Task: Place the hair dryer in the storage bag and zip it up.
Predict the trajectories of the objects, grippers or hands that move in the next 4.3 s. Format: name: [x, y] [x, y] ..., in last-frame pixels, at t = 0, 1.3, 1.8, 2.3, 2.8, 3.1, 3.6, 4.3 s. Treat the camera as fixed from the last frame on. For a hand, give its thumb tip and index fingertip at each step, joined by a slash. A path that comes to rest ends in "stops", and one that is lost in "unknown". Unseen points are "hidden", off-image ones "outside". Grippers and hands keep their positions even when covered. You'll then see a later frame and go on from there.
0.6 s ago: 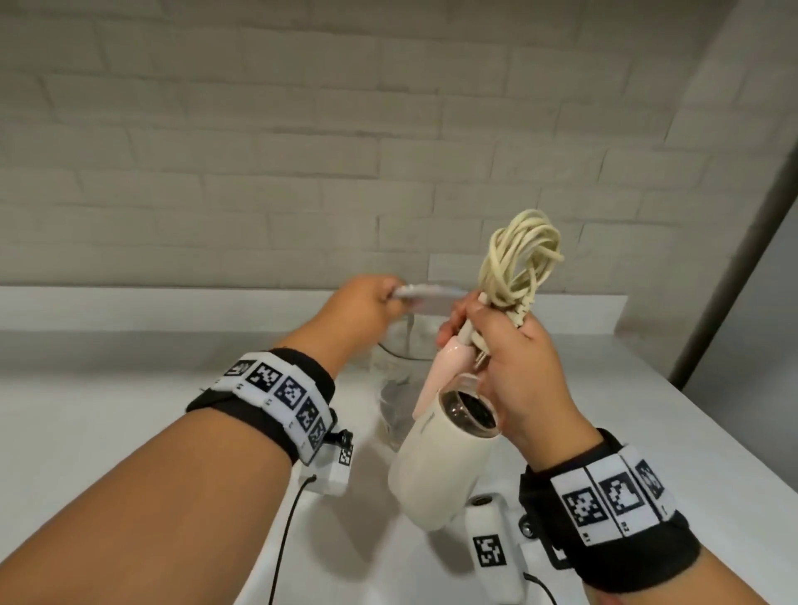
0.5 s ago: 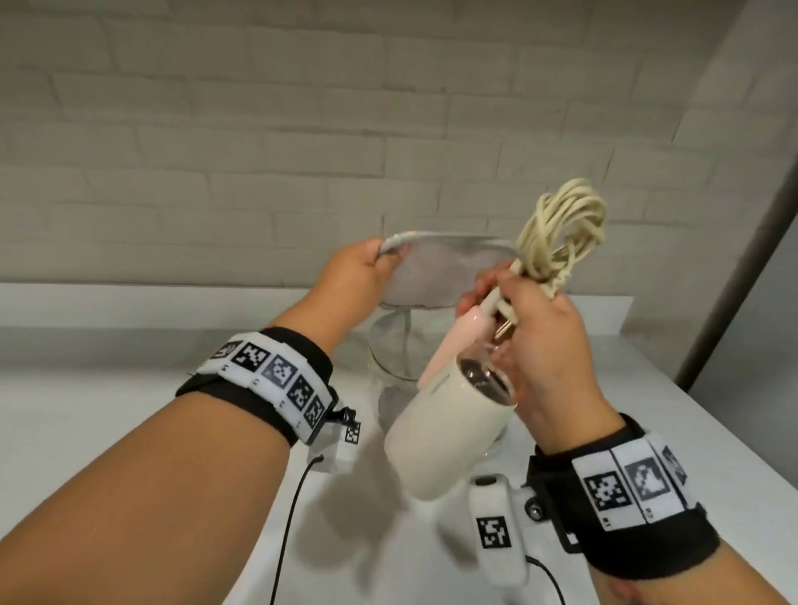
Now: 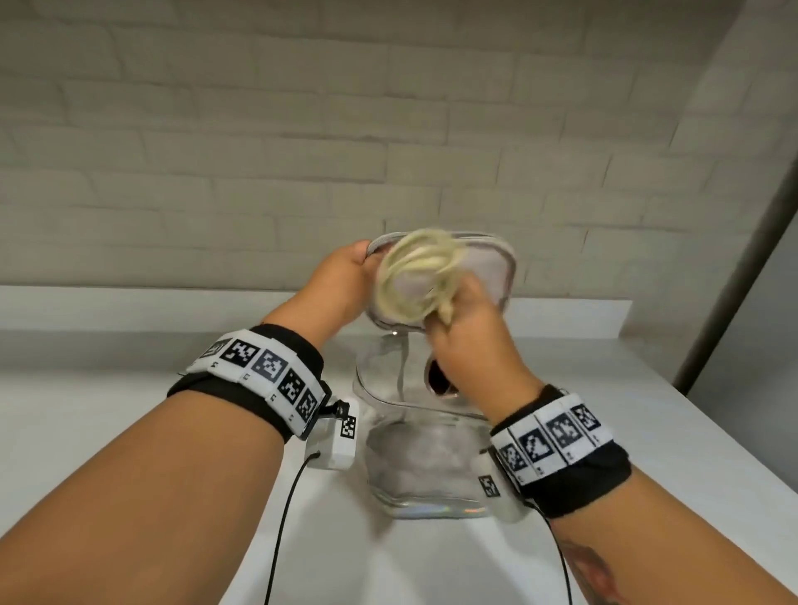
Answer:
white and pink hair dryer with coiled cord: [439, 362] [447, 456] [447, 456] [447, 456] [419, 417] [409, 422] [397, 433] [392, 431]
clear storage bag with holographic lid: [426, 418] [441, 424] [442, 432] [436, 435] [407, 401] [396, 403] [381, 411] [388, 406]
left hand: [393, 249]/[400, 265] [411, 324]/[409, 308] [456, 339]/[443, 343] [448, 340]/[444, 343] [371, 312]/[361, 315] [356, 317]/[349, 322] [325, 305]/[338, 325] [326, 329]/[328, 339]
right hand: [429, 306]/[425, 294] [492, 334]/[476, 326] [461, 333]/[449, 344] [471, 339]/[459, 342] [484, 351]/[466, 352] [440, 375]/[436, 386] [398, 334]/[387, 303] [393, 322]/[404, 326]

